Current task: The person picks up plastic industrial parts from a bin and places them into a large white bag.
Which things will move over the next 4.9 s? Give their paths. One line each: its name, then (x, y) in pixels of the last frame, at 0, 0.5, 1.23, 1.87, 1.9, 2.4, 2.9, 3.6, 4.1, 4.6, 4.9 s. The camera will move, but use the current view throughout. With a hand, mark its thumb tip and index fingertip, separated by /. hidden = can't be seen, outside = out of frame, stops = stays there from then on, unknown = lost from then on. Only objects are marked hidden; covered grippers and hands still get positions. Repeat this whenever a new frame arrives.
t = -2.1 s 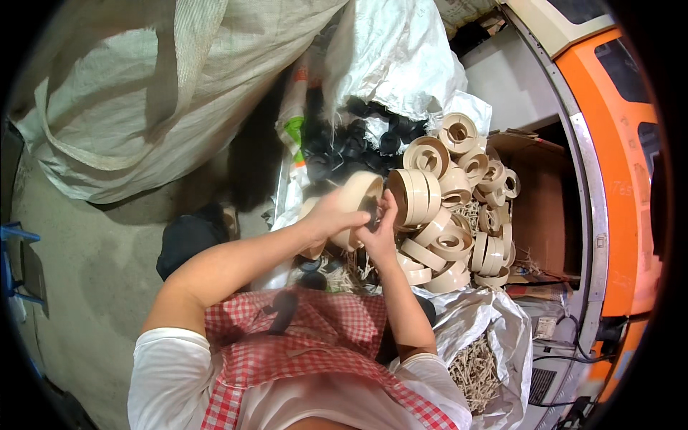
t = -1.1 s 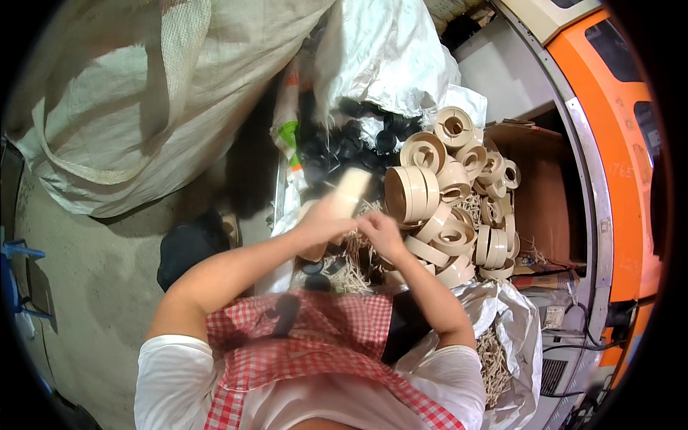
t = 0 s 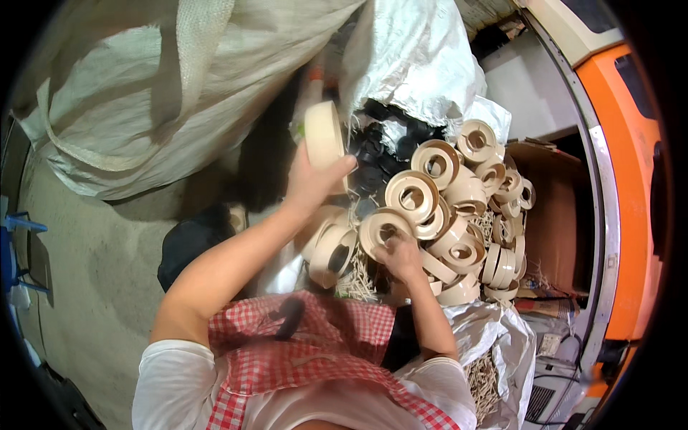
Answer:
beige plastic ring: (325, 143) (332, 134) (375, 200) (346, 255) (346, 253) (353, 277) stops
beige plastic ring: (386, 232) (378, 207) (379, 210) (380, 211) (382, 208) (330, 126) (325, 129) (368, 207) (383, 191) (370, 257) (367, 280)
beige plastic ring: (412, 197) (412, 197) (412, 197) (412, 197) (412, 197) (412, 197) (412, 197) (412, 197) (412, 197) (400, 205) (396, 186)
left hand: (348, 160)/(329, 138) (345, 161)/(322, 125) (380, 230)/(385, 202) (356, 232)/(353, 213) (356, 235)/(355, 219) (322, 135)/(304, 126) (344, 151)/(328, 125) (387, 218)/(391, 198) (388, 223)/(387, 178) (387, 261)/(383, 233) (381, 228)/(354, 190)
right hand: (380, 248)/(392, 243) (342, 187)/(344, 163) (372, 222)/(393, 194) (407, 215)/(412, 208) (408, 216)/(410, 210) (353, 155)/(360, 144) (384, 151)/(388, 147) (373, 218)/(390, 186) (378, 211)/(398, 182) (418, 218)/(427, 214) (412, 203)/(415, 198)

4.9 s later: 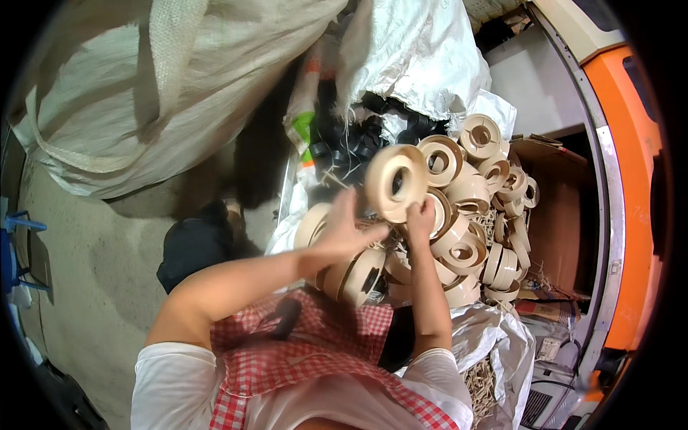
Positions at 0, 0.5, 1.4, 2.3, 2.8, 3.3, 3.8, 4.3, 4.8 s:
beige plastic ring: (397, 183) (324, 145) (378, 214) (378, 215) (378, 215) (359, 240) (367, 227) (380, 215) (370, 281)
left hand: (379, 228)/(351, 188) (334, 146)/(319, 136) (390, 235)/(400, 203) (391, 225)/(398, 204) (390, 228)/(396, 208) (389, 213)/(380, 220) (386, 226)/(382, 214) (384, 232)/(392, 201) (384, 270)/(374, 245)
right hand: (413, 201)/(416, 195) (372, 185)/(375, 169) (375, 235)/(389, 203) (376, 243)/(389, 204) (370, 238)/(393, 201) (375, 246)/(379, 221) (378, 231)/(387, 205) (397, 214)/(397, 196) (413, 230)/(413, 226)

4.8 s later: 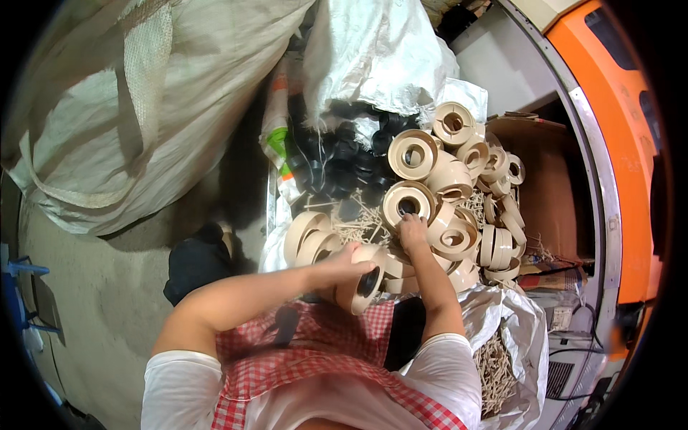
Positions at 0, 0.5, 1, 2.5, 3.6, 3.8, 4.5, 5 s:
beige plastic ring: (359, 283) (359, 283) (359, 283) (359, 283) (359, 281) (363, 284) (553, 416) hidden
beige plastic ring: (362, 278) (368, 288) (368, 288) (368, 288) (367, 279) (371, 282) (491, 374) hidden
beige plastic ring: (409, 206) (357, 181) (333, 174) (361, 196) (381, 285) (385, 289) outside hidden
stack of beige plastic rings: (312, 241) (312, 241) (312, 241) (312, 241) (320, 272) (327, 272) hidden hidden
left hand: (374, 266)/(363, 245) (358, 195)/(347, 177) (345, 189)/(332, 167) (366, 227)/(367, 202) (330, 247)/(302, 211) (325, 267)/(309, 221) unknown
right hand: (401, 226)/(401, 222) (355, 224)/(355, 210) (368, 197)/(372, 200) (368, 227)/(390, 199) (382, 281)/(394, 270) (382, 282)/(397, 272) (419, 291)/(479, 159) (276, 212)/(271, 175)

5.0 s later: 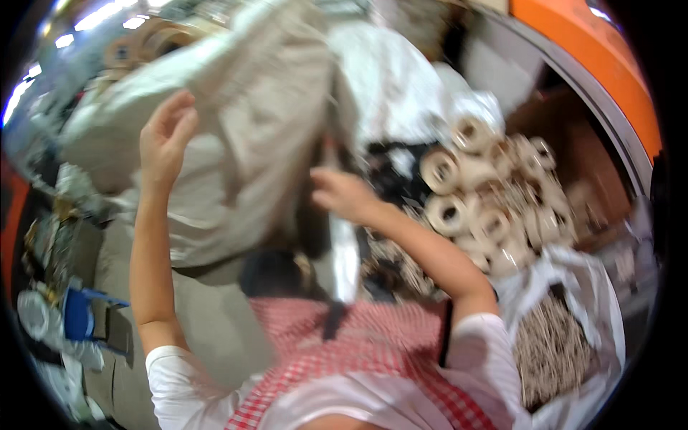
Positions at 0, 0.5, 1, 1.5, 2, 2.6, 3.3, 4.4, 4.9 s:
beige plastic ring: hidden (473, 273) (452, 229) (363, 185) (366, 192) (376, 203) (396, 222) (373, 295) (373, 295)
beige plastic ring: hidden (441, 255) (441, 255) (441, 255) (441, 255) (441, 255) (441, 255) (393, 227) (396, 219)
left hand: (190, 118)/(187, 100) (368, 222)/(370, 209) (389, 216)/(384, 211) (364, 179)/(365, 172) (377, 200)/(370, 186) (379, 216)/(374, 201) (391, 234)/(395, 219) (379, 217)/(378, 207) (390, 216)/(391, 208)
right hand: (323, 206)/(318, 186) (465, 262)/(479, 268) (468, 239)/(463, 227) (359, 257)/(358, 236) (401, 277)/(405, 273) (391, 267)/(404, 241) (390, 234)/(390, 230) (426, 230)/(430, 228) (440, 228)/(445, 222)

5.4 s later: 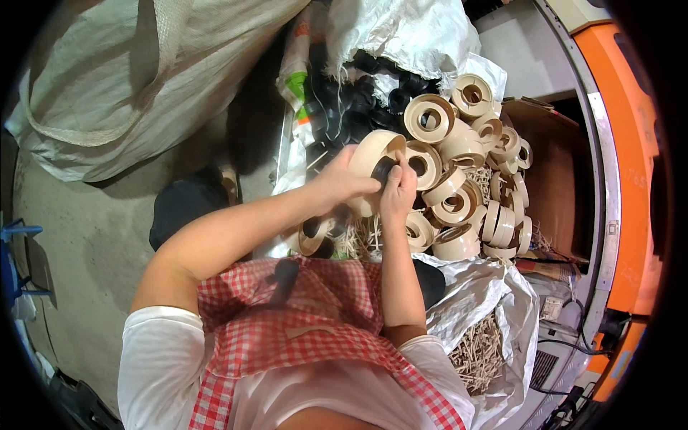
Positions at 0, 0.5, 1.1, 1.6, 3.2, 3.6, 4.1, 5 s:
beige plastic ring: (373, 169) (369, 184) (368, 177) (372, 177) (320, 231) stops
beige plastic ring: (418, 231) (418, 231) (418, 231) (418, 231) (321, 82) (352, 118) (386, 163) (379, 177)
left hand: (376, 182)/(372, 153) (380, 199)/(386, 178) (379, 195)/(381, 170) (375, 200)/(378, 161) (351, 114)/(337, 93) (369, 140)/(364, 124) (393, 188)/(391, 166) (391, 194)/(383, 181)
right hand: (394, 166)/(396, 156) (368, 210)/(378, 179) (364, 201)/(375, 176) (373, 192)/(379, 172) (341, 138)/(343, 137) (386, 149)/(385, 142) (395, 181)/(406, 162) (376, 195)/(380, 174)

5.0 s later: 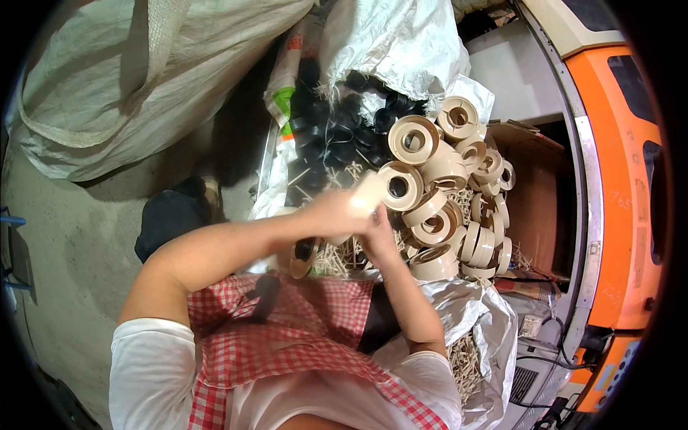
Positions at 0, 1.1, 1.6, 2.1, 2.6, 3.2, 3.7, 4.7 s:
beige plastic ring: (362, 201) (368, 192) (357, 175) (314, 257) stops
beige plastic ring: (399, 186) (399, 186) (399, 186) (389, 180) (327, 131) (360, 157) (367, 175) (371, 180)
left hand: (373, 217)/(366, 203) (367, 225)/(371, 195) (362, 207)/(358, 176) (342, 205)/(329, 180) (338, 138)/(325, 121) (371, 176)/(368, 157) (370, 199)/(372, 179) (378, 214)/(373, 186)
right hand: (359, 217)/(363, 195) (370, 206)/(366, 197) (370, 204)/(376, 197) (369, 196)/(378, 183) (346, 161)/(344, 146) (375, 162)/(371, 151) (363, 190)/(372, 173) (367, 194)/(360, 182)

